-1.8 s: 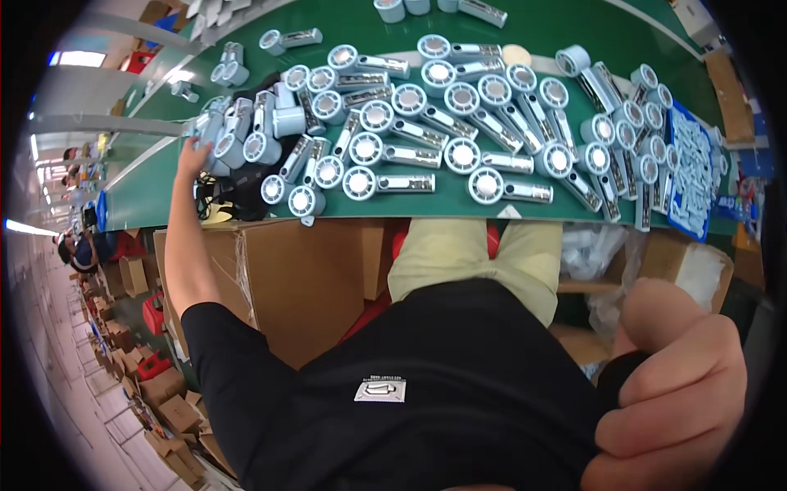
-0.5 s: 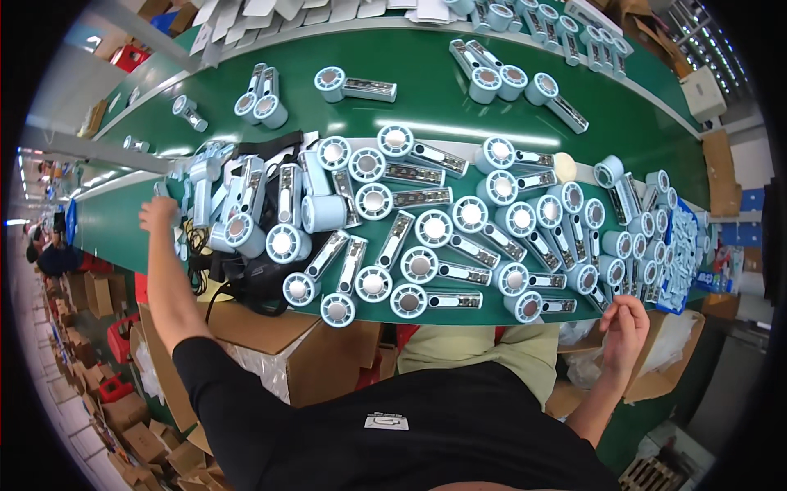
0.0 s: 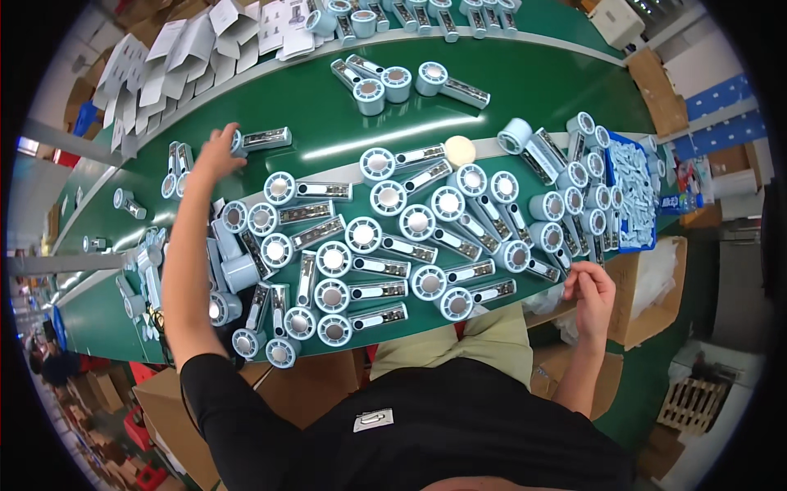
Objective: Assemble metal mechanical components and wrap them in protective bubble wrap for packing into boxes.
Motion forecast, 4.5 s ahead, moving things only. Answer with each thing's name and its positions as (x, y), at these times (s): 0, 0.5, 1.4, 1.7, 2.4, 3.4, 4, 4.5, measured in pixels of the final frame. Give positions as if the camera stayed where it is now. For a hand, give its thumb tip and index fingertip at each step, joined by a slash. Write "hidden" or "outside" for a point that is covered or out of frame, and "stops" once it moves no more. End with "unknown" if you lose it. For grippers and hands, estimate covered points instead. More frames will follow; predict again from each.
light blue handheld fan: (256, 140) (271, 132) (288, 126) (299, 121) (318, 115) (342, 106) (385, 104) (385, 104)
pair of light blue handheld fans: (177, 172) (177, 172) (177, 172) (177, 172) (177, 172) (177, 172) (270, 128) (286, 123)
pair of light blue handheld fans: (374, 83) (374, 83) (374, 83) (374, 83) (374, 83) (374, 83) (482, 72) (481, 68)
left hand: (237, 164)/(238, 128) (256, 148)/(250, 119) (274, 143)/(265, 113) (283, 138)/(275, 109) (298, 132)/(292, 102) (306, 114)/(294, 89) (287, 135)/(261, 134) (301, 132)/(273, 132)
right hand: (582, 273)/(572, 265) (558, 269)/(554, 259) (522, 286)/(516, 280) (520, 283)/(517, 278) (517, 282)/(515, 277) (515, 282)/(512, 278) (485, 97)/(487, 58) (479, 98)/(481, 63)

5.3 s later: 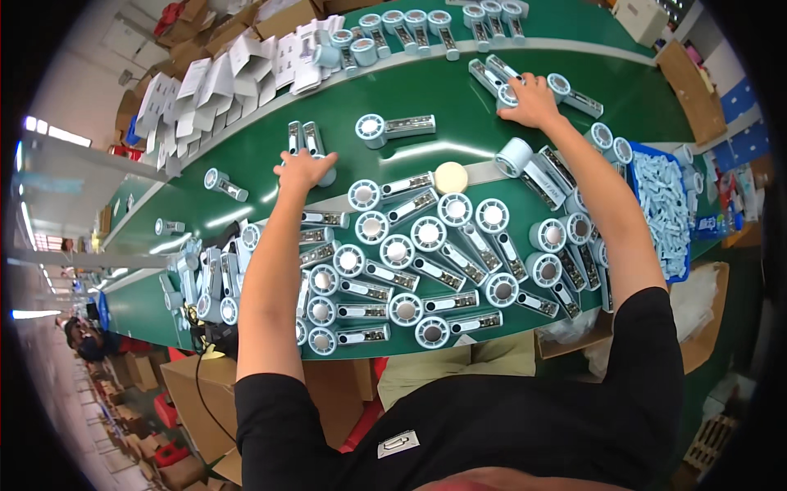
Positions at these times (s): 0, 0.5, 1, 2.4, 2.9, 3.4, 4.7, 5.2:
pair of light blue handheld fans: (307, 151) (318, 145) (327, 136) (351, 28) (353, 4) stops
pair of light blue handheld fans: (504, 83) (500, 119) (439, 2) outside stops
light blue handheld fan: (572, 95) (572, 95) (572, 95) (572, 95) (608, 95) (550, 33) outside outside
light blue handheld fan: (223, 184) (223, 184) (223, 184) (223, 184) (223, 184) (223, 184) (367, 117) outside
light blue handheld fan: (168, 227) (168, 227) (168, 227) (168, 227) (168, 227) (168, 227) (168, 227) (194, 240)
left hand: (329, 158)/(303, 159) (349, 189)/(313, 174) (361, 190)/(336, 173) (360, 20)/(337, 6) (446, 121)/(432, 96) (296, 197)/(297, 197) (373, 114)/(342, 116) (220, 209)/(204, 220)
right hand: (503, 111)/(510, 82) (510, 120)/(515, 93) (419, 2)/outside (587, 127)/(581, 120) (599, 93)/(603, 87) (532, 17)/(549, 21) (412, 137)/(399, 97) (554, 15)/(559, 14)

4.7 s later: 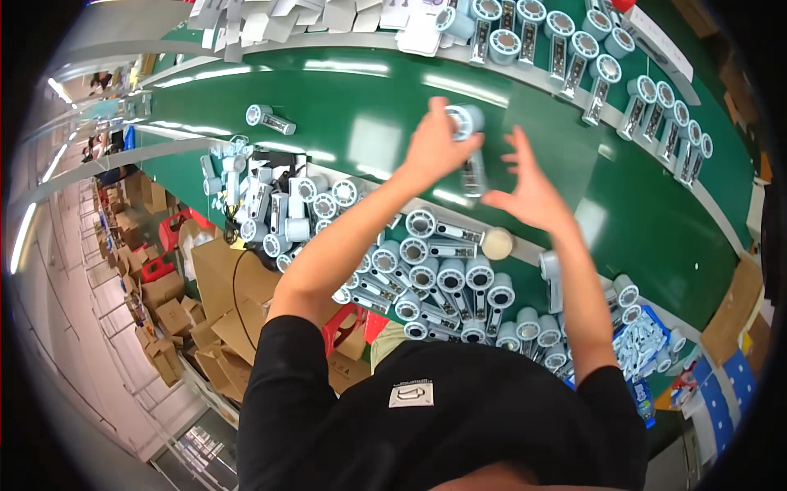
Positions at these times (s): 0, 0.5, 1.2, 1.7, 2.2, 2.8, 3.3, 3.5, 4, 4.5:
light blue handheld fan: (467, 141) (714, 155) (713, 174) (712, 185) hidden hidden hidden hidden hidden hidden
light blue handheld fan: (268, 119) (250, 131) (626, 187) (714, 185) hidden hidden hidden hidden hidden hidden
light blue handheld fan: hidden hidden hidden hidden (259, 214) (259, 214) (266, 199) (261, 216) (254, 201) (261, 186)
left hand: (475, 138)/(444, 113) (280, 113)/(260, 114) (539, 222)/(570, 203) (379, 203)/(386, 197) (296, 268)/(270, 245) (234, 197)/(226, 187) (278, 214)/(257, 203) (272, 236)/(259, 223) (255, 221)/(238, 210) (282, 200)/(259, 183)
right hand: (493, 196)/(510, 135) (708, 162)/(713, 159) (573, 182)/(599, 159) (707, 175)/(709, 177) (695, 224)/(701, 213) (513, 366)/(510, 355) (470, 371)/(468, 365) (464, 357)/(463, 352) (443, 320)/(445, 313) (442, 314)/(441, 308)

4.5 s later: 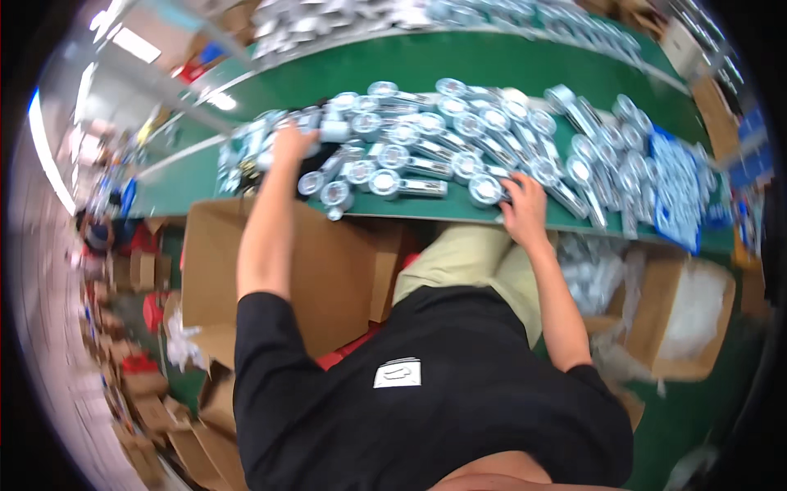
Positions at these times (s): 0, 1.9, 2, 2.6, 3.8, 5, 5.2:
red plastic stool: (344, 350) (360, 362) (361, 362) (355, 368) (345, 357) (491, 259) (491, 259)
left hand: (317, 135)/(293, 130) (301, 240)/(296, 240) (301, 241)/(297, 239) (295, 232)/(295, 230) (312, 214)/(306, 190) (489, 196)/(500, 179) (495, 197)/(507, 181)
right hand: (506, 204)/(503, 182) (493, 250)/(493, 246) (493, 250)/(494, 247) (490, 248)/(491, 236) (479, 237)/(481, 223) (660, 312)/(663, 309) (684, 333)/(690, 329)

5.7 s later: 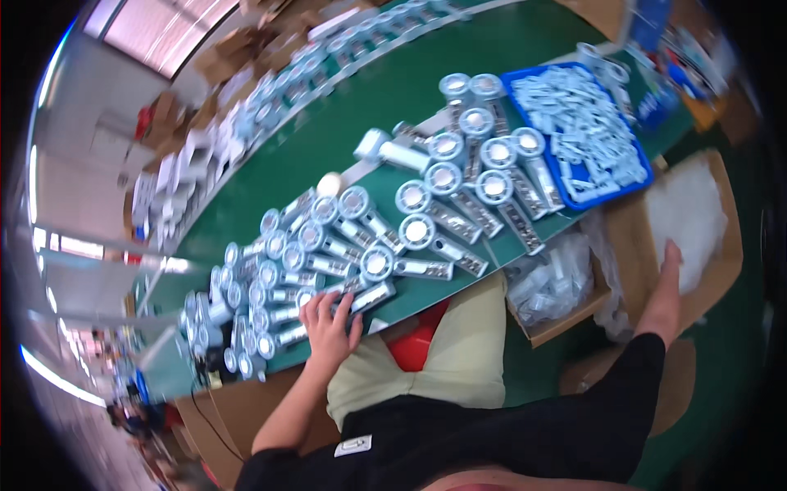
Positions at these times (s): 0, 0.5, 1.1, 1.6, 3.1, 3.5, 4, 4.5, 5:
light blue handheld fan: (359, 302) (359, 302) (359, 302) (359, 302) (359, 302) (359, 302) (356, 304) (367, 383) (366, 378)
bubble wrap bag: hidden (558, 262) (317, 356) (311, 386) (340, 371) (339, 379) (335, 380) (328, 374) (313, 377)
bubble wrap bag: hidden hidden (376, 390) (451, 358) hidden hidden hidden hidden hidden
left hand: (357, 317)/(350, 295) (369, 350)/(356, 324) (294, 374)/(290, 354) (269, 385)/(275, 380) (364, 387)/(364, 383) (354, 388)/(351, 380) (344, 376)/(346, 374) (350, 367)/(355, 366) (336, 373)/(341, 374)
right hand: (679, 211)/(683, 203) (574, 312)/(586, 279) (382, 383)/(370, 358) (488, 324)/(482, 310) (381, 381)/(377, 366) (367, 378)/(363, 364) (375, 311)/(357, 294) (383, 394)/(373, 373) (387, 384)/(372, 368)

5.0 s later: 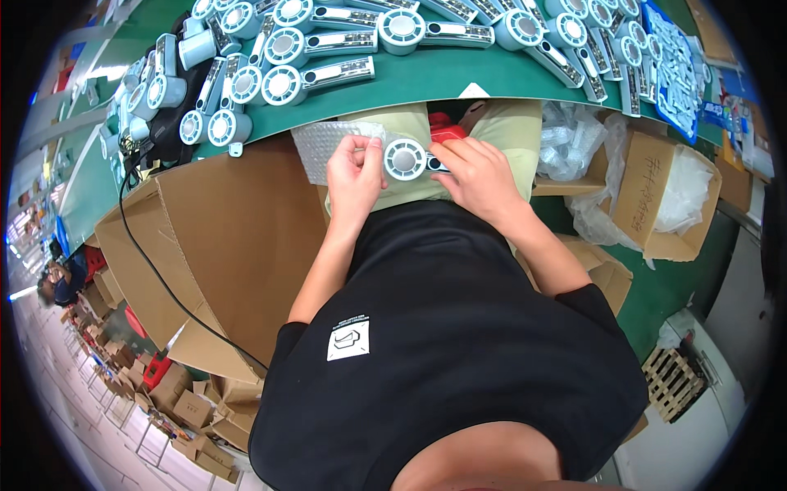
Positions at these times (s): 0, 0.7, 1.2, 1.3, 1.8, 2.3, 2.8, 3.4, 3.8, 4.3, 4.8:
light blue handheld fan: (418, 161) (420, 158) (418, 150) (419, 143) (414, 150) (419, 166) (407, 155) (407, 149) (388, 184) (407, 160) (401, 177)
bubble wrap bag: (334, 150) (343, 151) (330, 152) (326, 156) (338, 172) (343, 160) (348, 147) (342, 150) (342, 147) (347, 142) (347, 140)
left hand: (378, 146)/(381, 150) (378, 142)/(383, 147) (376, 155)/(376, 148) (365, 154)/(366, 143) (365, 147)/(364, 138) (379, 147)/(380, 124) (369, 150)/(370, 126) (365, 143)/(359, 120) (357, 143)/(351, 123) (372, 144)/(365, 117) (376, 153)/(373, 122)
right hand: (443, 175)/(436, 149) (440, 183)/(431, 151) (435, 179)/(432, 148) (435, 171)/(433, 145) (430, 174)/(424, 151) (434, 182)/(414, 162) (431, 171)/(422, 153) (421, 170)/(420, 146) (418, 179)/(407, 158) (423, 180)/(412, 158) (419, 197)/(415, 174)

